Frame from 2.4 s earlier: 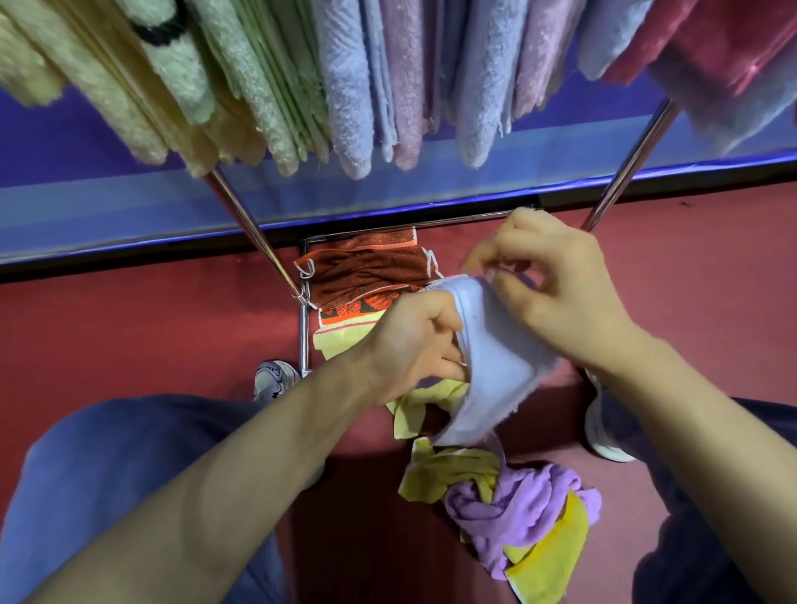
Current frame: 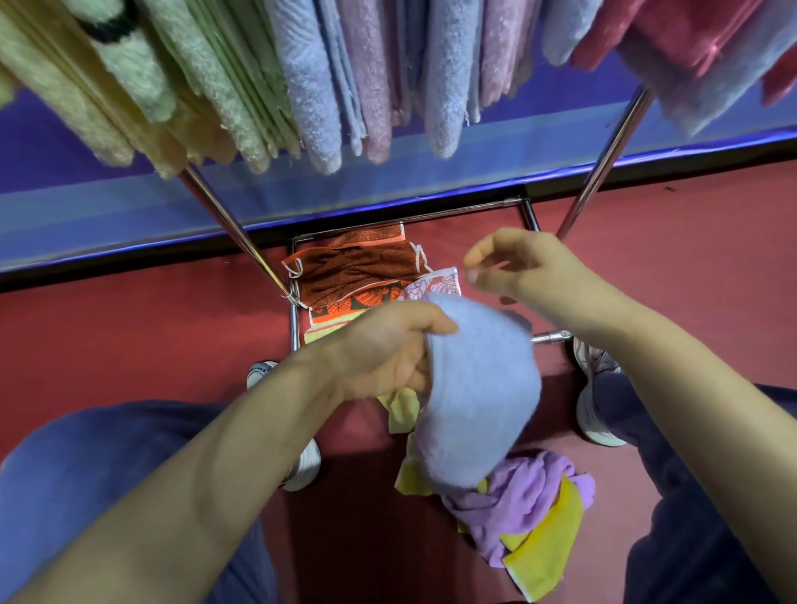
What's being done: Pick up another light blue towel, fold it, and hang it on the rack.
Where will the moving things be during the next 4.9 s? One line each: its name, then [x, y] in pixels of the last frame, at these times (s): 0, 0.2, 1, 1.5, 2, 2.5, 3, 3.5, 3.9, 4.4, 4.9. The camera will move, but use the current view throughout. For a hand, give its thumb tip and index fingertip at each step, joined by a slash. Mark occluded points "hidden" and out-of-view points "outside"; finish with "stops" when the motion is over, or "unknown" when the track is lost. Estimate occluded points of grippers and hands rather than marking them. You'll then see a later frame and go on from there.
light blue towel: [479, 380] [461, 310] [495, 318] [461, 313] [428, 360] [442, 363] [502, 344] [779, 89] hidden outside outside
left hand: [459, 333]/[480, 343] [416, 277]/[453, 276] [407, 283]/[405, 273] [398, 289]/[430, 252] [426, 290]/[462, 259] unknown
right hand: [470, 278]/[468, 273] [478, 233]/[465, 288] [489, 233]/[464, 226] [463, 269]/[447, 251] [415, 327]/[459, 278] [524, 259]/[630, 142] unknown

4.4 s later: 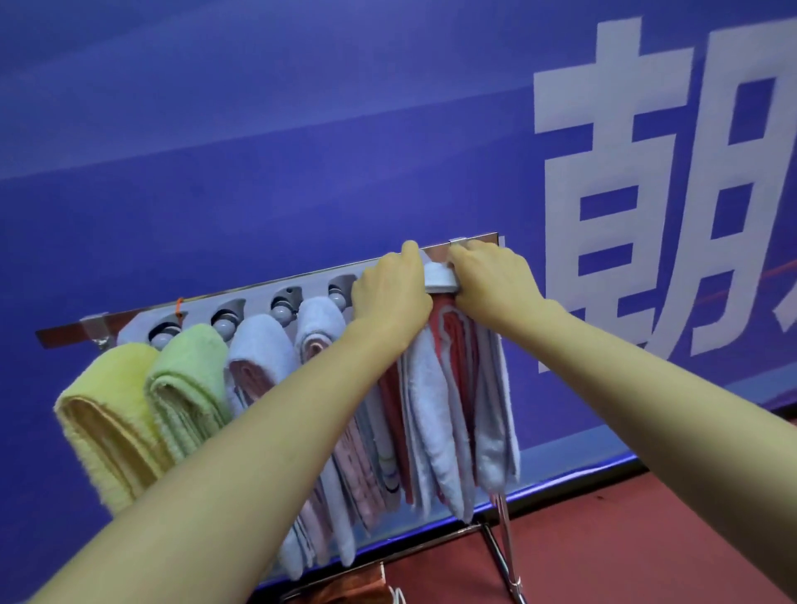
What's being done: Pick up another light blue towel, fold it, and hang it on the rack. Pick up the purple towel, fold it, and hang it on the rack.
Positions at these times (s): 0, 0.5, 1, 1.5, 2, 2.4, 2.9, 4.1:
light blue towel: [455, 349] [428, 352] [440, 317] [440, 329] [440, 320] [438, 457] stops
left hand: [403, 282]/[409, 264] [398, 285]/[403, 266] [406, 344]/[408, 314] [406, 407]/[413, 393] [431, 440]/[426, 423] outside outside outside
right hand: [461, 282]/[460, 271] [471, 283]/[467, 278] [489, 315]/[479, 318] [502, 379]/[502, 382] [456, 432]/[458, 411] outside outside outside

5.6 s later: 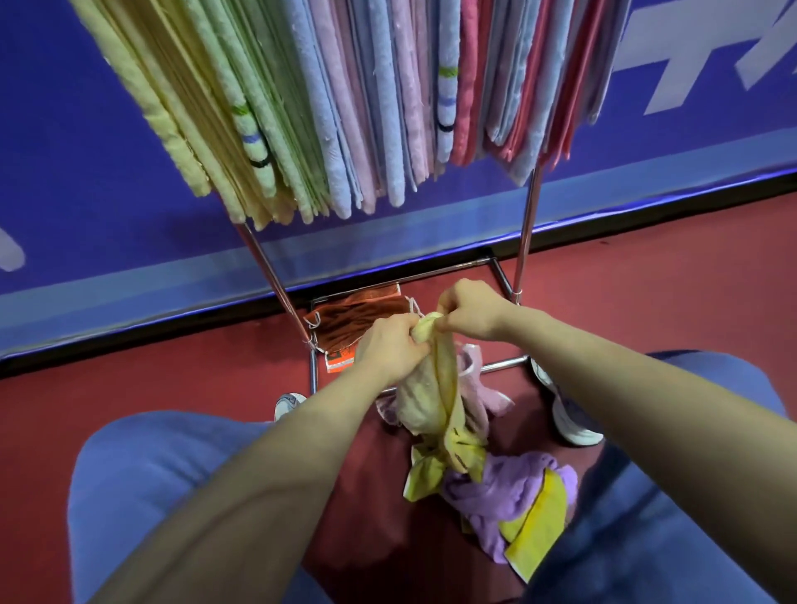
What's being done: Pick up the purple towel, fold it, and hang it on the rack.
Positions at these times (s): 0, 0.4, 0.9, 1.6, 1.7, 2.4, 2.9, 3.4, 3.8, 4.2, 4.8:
purple towel: [501, 493] [501, 493] [501, 493] [475, 399] [471, 379] [399, 348] [400, 315] [396, 280] [411, 300] [392, 346] [409, 375]
pale yellow towel: [430, 386] [449, 419] [437, 431] [428, 454] stops
pink patterned towel: [473, 389] [493, 406] stops
left hand: [426, 344]/[418, 346] [434, 412]/[433, 411] [448, 463]/[444, 465] [462, 384]/[440, 387] [452, 372]/[421, 369] [396, 158]/[379, 190] [377, 295]/[359, 310] [253, 216]/[237, 236] [253, 273]/[246, 280] [286, 277]/[252, 300] [383, 332]/[384, 326]
right hand: [441, 325]/[447, 327] [464, 409]/[467, 410] [473, 478]/[480, 485] [477, 337]/[472, 347] [483, 303]/[478, 313] [372, 219]/[403, 226] [394, 128]/[409, 161] [494, 114]/[500, 148] [486, 183]/[503, 213] [482, 212]/[500, 232] [401, 320]/[419, 330]

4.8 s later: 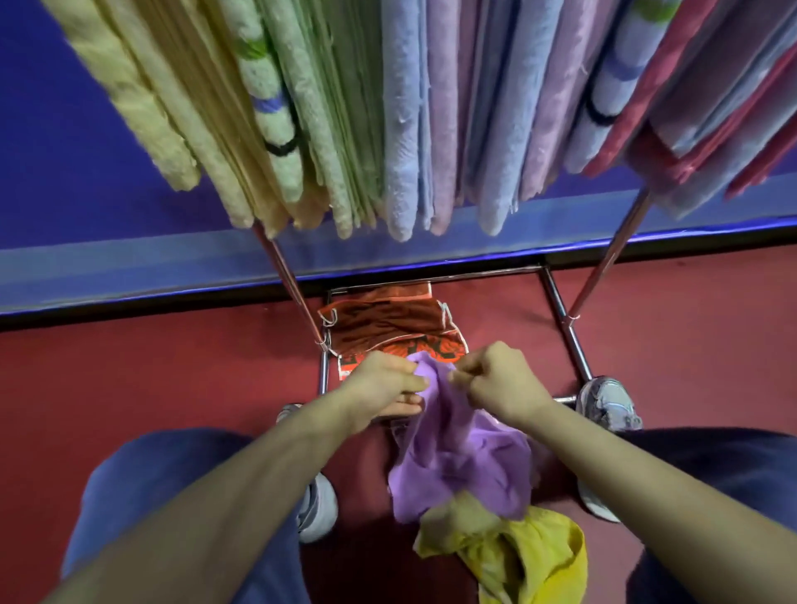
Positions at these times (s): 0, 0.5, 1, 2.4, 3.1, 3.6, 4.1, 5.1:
purple towel: [455, 448] [459, 439] [458, 415] [441, 418] [445, 409] [449, 412] [459, 395] [470, 384]
left hand: [426, 384]/[427, 378] [442, 372]/[452, 354] [424, 342]/[434, 327] [423, 343]/[448, 330] [425, 322]/[442, 324] [442, 342]/[436, 329] [442, 371]/[440, 359] [411, 361]/[448, 314]
right hand: [451, 371]/[476, 392] [450, 354]/[449, 363] [467, 326]/[477, 340] [427, 348]/[408, 336] [443, 333]/[436, 334] [443, 335]/[438, 335] [473, 293]/[473, 297] [508, 268]/[505, 276]

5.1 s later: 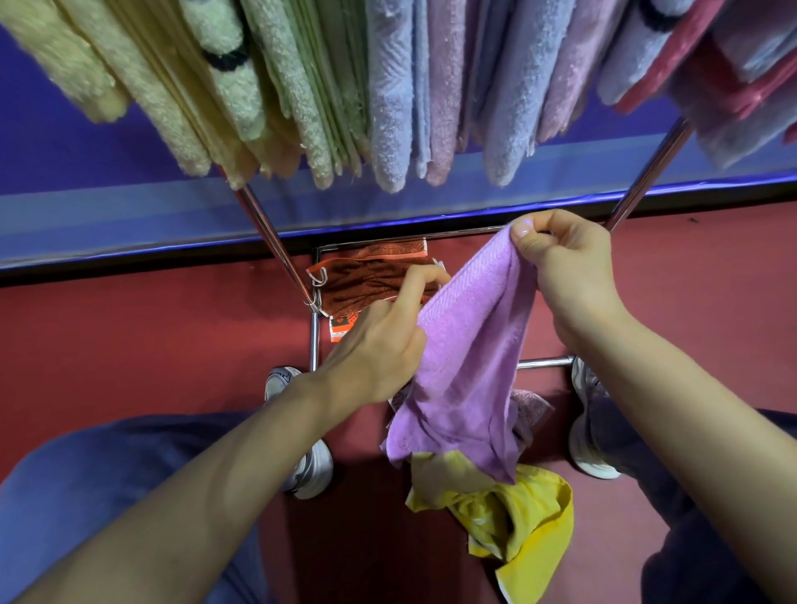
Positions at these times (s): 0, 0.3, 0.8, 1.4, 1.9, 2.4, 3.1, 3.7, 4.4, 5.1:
purple towel: [467, 355] [466, 354] [468, 363] [485, 481] hidden hidden outside outside hidden [521, 574]
left hand: [403, 332]/[445, 279] [429, 326]/[441, 295] [422, 323]/[406, 331] [432, 344]/[388, 336] unknown
right hand: [515, 226]/[512, 235] [510, 225]/[510, 237] [501, 249]/[501, 255] [564, 272]/[575, 289] unknown

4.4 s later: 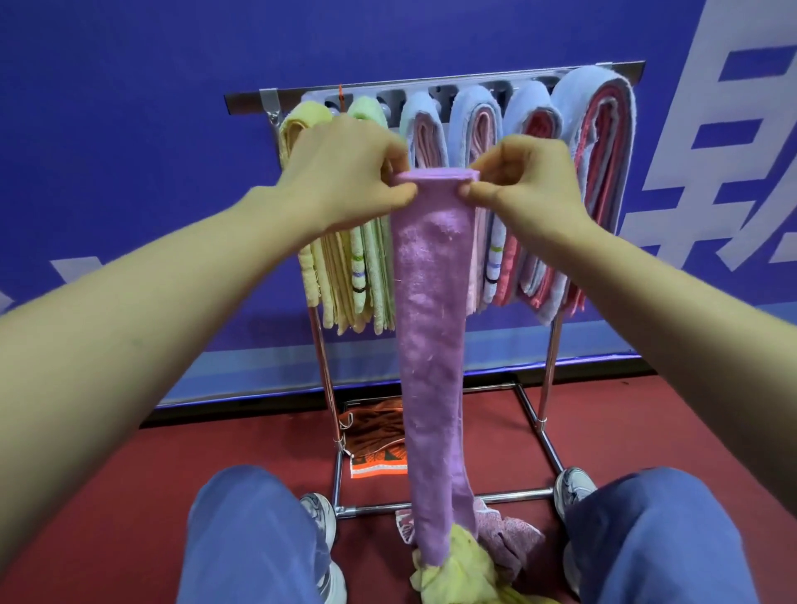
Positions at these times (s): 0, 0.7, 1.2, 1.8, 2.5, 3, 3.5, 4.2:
purple towel: [433, 355] [439, 371] [457, 372] [444, 403] [449, 383] [429, 359] [423, 364] [437, 385]
left hand: [409, 187]/[397, 187] [472, 357]/[429, 338] [457, 365]/[455, 377] [427, 397]/[438, 386] [435, 381]/[437, 372] [428, 373]/[426, 357] [426, 372]/[425, 363] [442, 388]/[452, 381]
right hand: [458, 196]/[468, 186] [455, 219]/[453, 217] [378, 258]/[376, 252] [453, 376]/[441, 387] [458, 352]/[467, 343] [447, 377]/[448, 359] [440, 378]/[446, 375] [450, 369]/[450, 367]

